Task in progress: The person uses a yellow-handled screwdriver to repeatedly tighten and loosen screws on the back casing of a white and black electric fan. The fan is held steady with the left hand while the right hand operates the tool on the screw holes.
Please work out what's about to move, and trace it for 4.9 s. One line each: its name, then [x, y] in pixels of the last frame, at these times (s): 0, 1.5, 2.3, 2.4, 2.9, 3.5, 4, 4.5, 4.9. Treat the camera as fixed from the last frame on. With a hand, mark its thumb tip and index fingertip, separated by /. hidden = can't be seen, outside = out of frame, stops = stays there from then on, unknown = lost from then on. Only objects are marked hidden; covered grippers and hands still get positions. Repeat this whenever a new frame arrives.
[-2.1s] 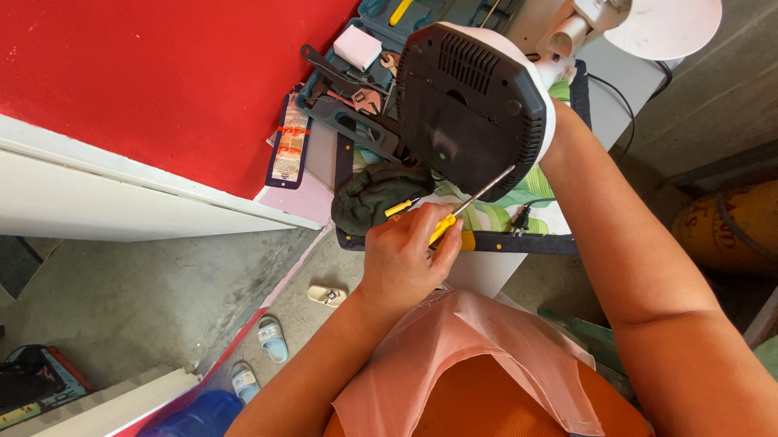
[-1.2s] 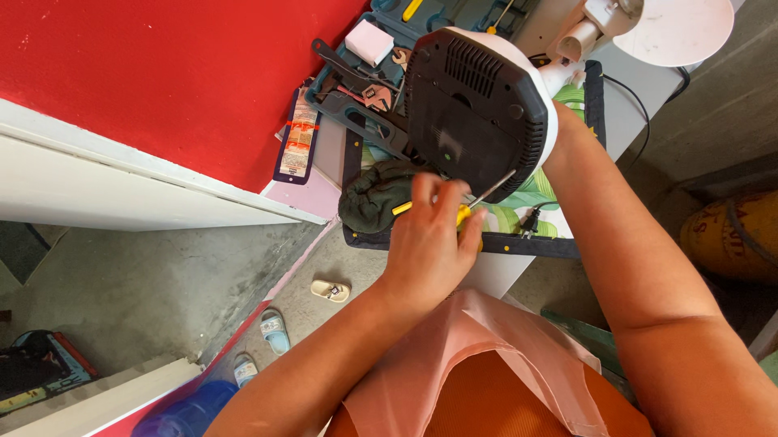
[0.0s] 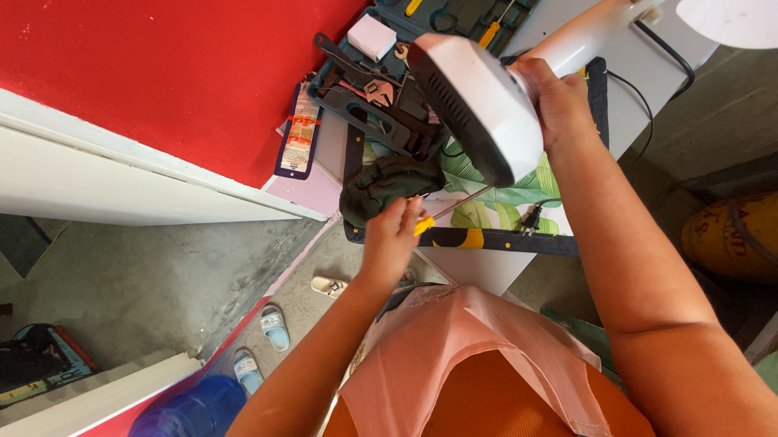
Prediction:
white and black electric fan: [504, 95] [532, 104] [526, 80] [527, 80] [521, 84] [508, 95] [496, 98] [491, 96] [488, 89]
yellow-handled screwdriver: [434, 218] [422, 202] [440, 231] [440, 232] [449, 224] [451, 216] [450, 191] [434, 169] [440, 156]
left hand: [422, 202]/[419, 218] [427, 211]/[411, 200] [441, 241]/[429, 229] [440, 241]/[429, 229] [450, 239]/[438, 225] [447, 228]/[450, 212] [449, 196]/[438, 194] [442, 177]/[430, 161] [444, 160]/[420, 150]
right hand: [525, 62]/[523, 63] [562, 69]/[598, 49] [526, 61]/[513, 67] [526, 62]/[513, 68] [524, 67]/[508, 72] [498, 74]/[481, 79] [506, 84]/[488, 86] [484, 164]/[529, 102] [484, 155]/[529, 96]

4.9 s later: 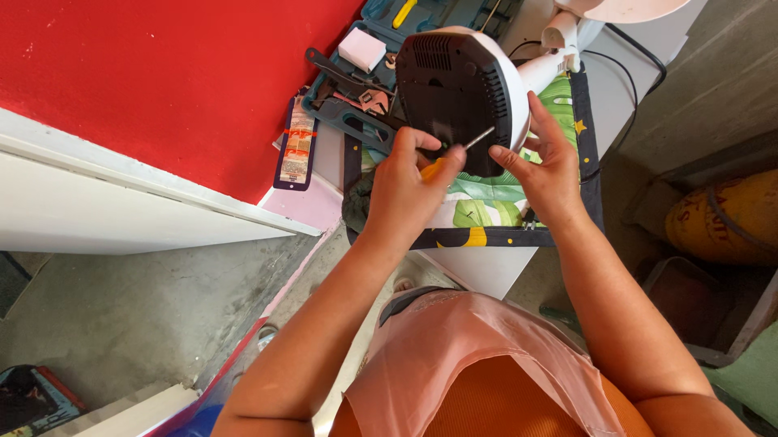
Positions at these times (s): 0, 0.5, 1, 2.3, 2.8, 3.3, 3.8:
white and black electric fan: [490, 87] [491, 87] [487, 82] [492, 82] [499, 96] [512, 120] [523, 126]
yellow-handled screwdriver: [452, 155] [449, 158] [443, 149] [448, 145] [429, 167] [402, 211] [404, 214]
left hand: [457, 159]/[432, 151] [440, 145]/[431, 161] [443, 157]/[435, 145] [464, 143]/[441, 151] [433, 169]/[418, 175] [404, 213]/[395, 214] [408, 218]/[399, 220]
right hand: [490, 152]/[529, 92] [494, 146]/[530, 91] [492, 144]/[528, 88] [492, 147]/[532, 85] [537, 75]/[515, 88] [532, 69]/[568, 38] [552, 88]/[593, 62]

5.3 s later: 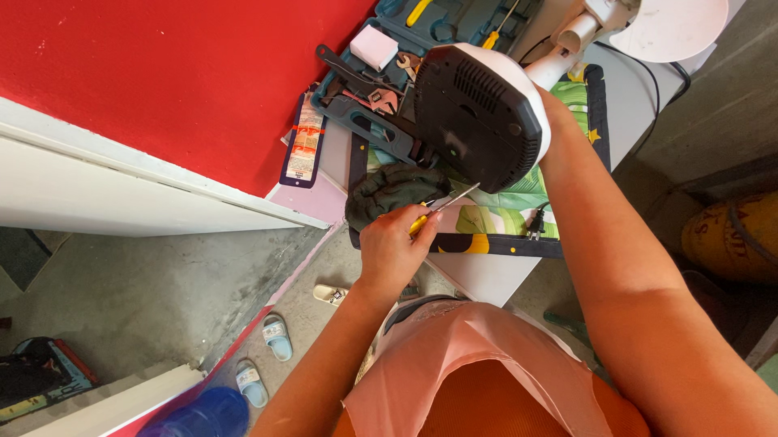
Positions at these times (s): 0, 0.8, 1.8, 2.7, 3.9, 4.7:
white and black electric fan: [504, 100] [530, 128] [514, 129] [509, 131] [516, 129] [519, 127]
yellow-handled screwdriver: [430, 214] [458, 194] [466, 242] [478, 236] [483, 231] [483, 231]
left hand: [439, 215]/[428, 215] [464, 194]/[454, 194] [470, 243]/[460, 239] [483, 241]/[478, 237] [477, 232]/[465, 223] [488, 232]/[472, 227]
right hand: [503, 67]/[483, 74] [549, 102]/[532, 104] [549, 203]/[548, 178] [544, 207]/[543, 186] [551, 199]/[550, 177] [553, 200]/[554, 175]

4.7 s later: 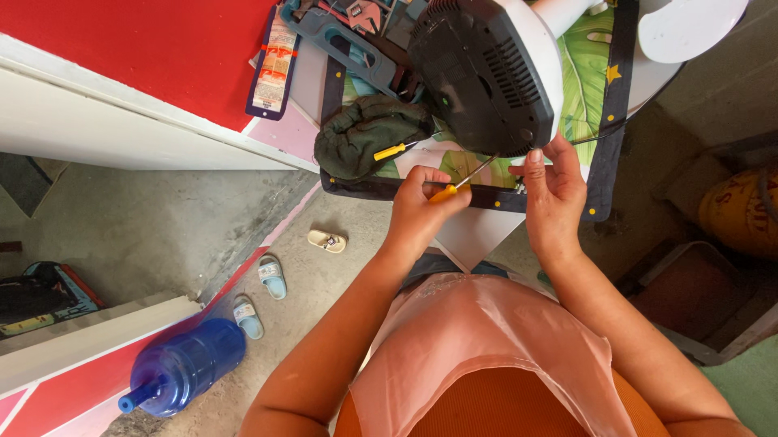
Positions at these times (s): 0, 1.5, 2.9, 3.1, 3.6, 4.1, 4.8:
white and black electric fan: [501, 63] [523, 63] [559, 50] [558, 53] [555, 33] outside outside
yellow-handled screwdriver: [456, 187] [416, 192] [400, 163] [395, 138] [414, 81] [427, 64] [364, 65]
left hand: [460, 188]/[445, 181] [418, 192]/[403, 208] [404, 165]/[396, 168] [393, 143]/[389, 149] [405, 83]/[424, 86] [417, 61]/[435, 83] [363, 77]/[355, 64]
right hand: [532, 153]/[538, 125] outside outside outside outside outside [561, 88]/[606, 47]

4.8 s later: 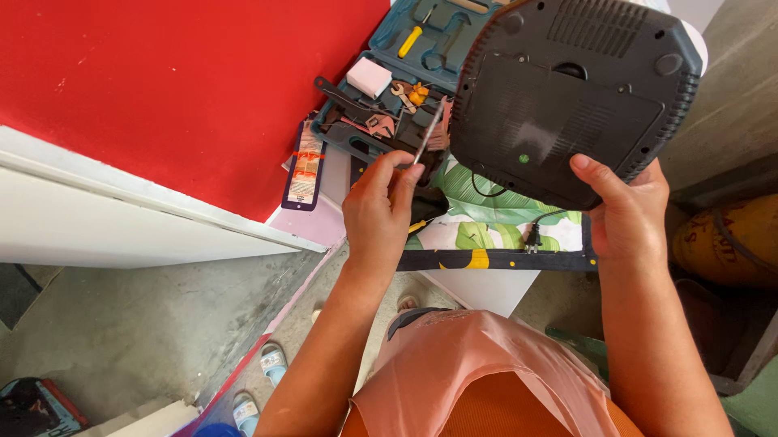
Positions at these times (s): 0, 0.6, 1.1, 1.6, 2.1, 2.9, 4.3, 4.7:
white and black electric fan: [577, 91] [536, 116] [536, 118] [519, 127] [506, 128] [476, 134] [476, 139] [472, 139]
yellow-handled screwdriver: [416, 160] [390, 191] [388, 184] [388, 178] [378, 187] [365, 174] [366, 181] [371, 182]
left hand: [417, 170]/[407, 160] [396, 199]/[389, 186] [392, 192]/[387, 177] [392, 168]/[382, 177] [380, 193]/[374, 183] [366, 181]/[358, 172] [368, 185]/[359, 179] [368, 173]/[371, 189]
right hand: [580, 162]/[605, 129] [543, 193]/[570, 156] [541, 193]/[569, 153] [528, 202]/[554, 164] [518, 203]/[545, 166] [466, 197]/[509, 153] [467, 197]/[506, 147] [463, 198]/[503, 144]

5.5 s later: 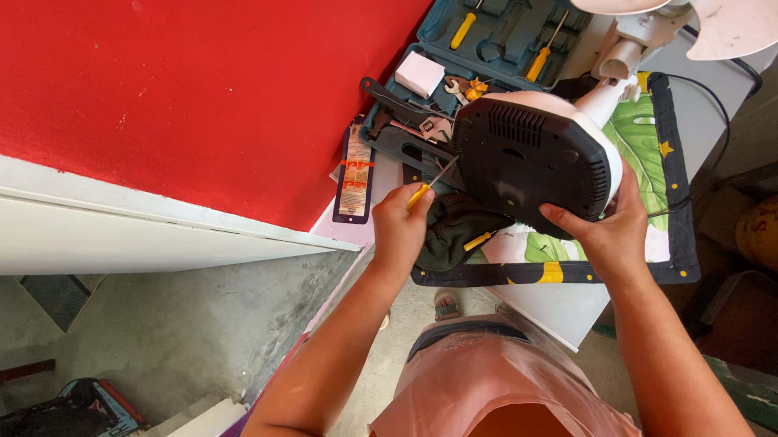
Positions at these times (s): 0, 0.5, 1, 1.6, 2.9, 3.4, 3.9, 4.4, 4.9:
left hand: [424, 193]/[417, 187] [438, 194]/[426, 183] [432, 179]/[433, 197] [434, 191]/[423, 186] [432, 197]/[424, 184] [424, 177]/[422, 194] [428, 192]/[425, 183] [435, 180]/[412, 182] [422, 178]/[410, 177]

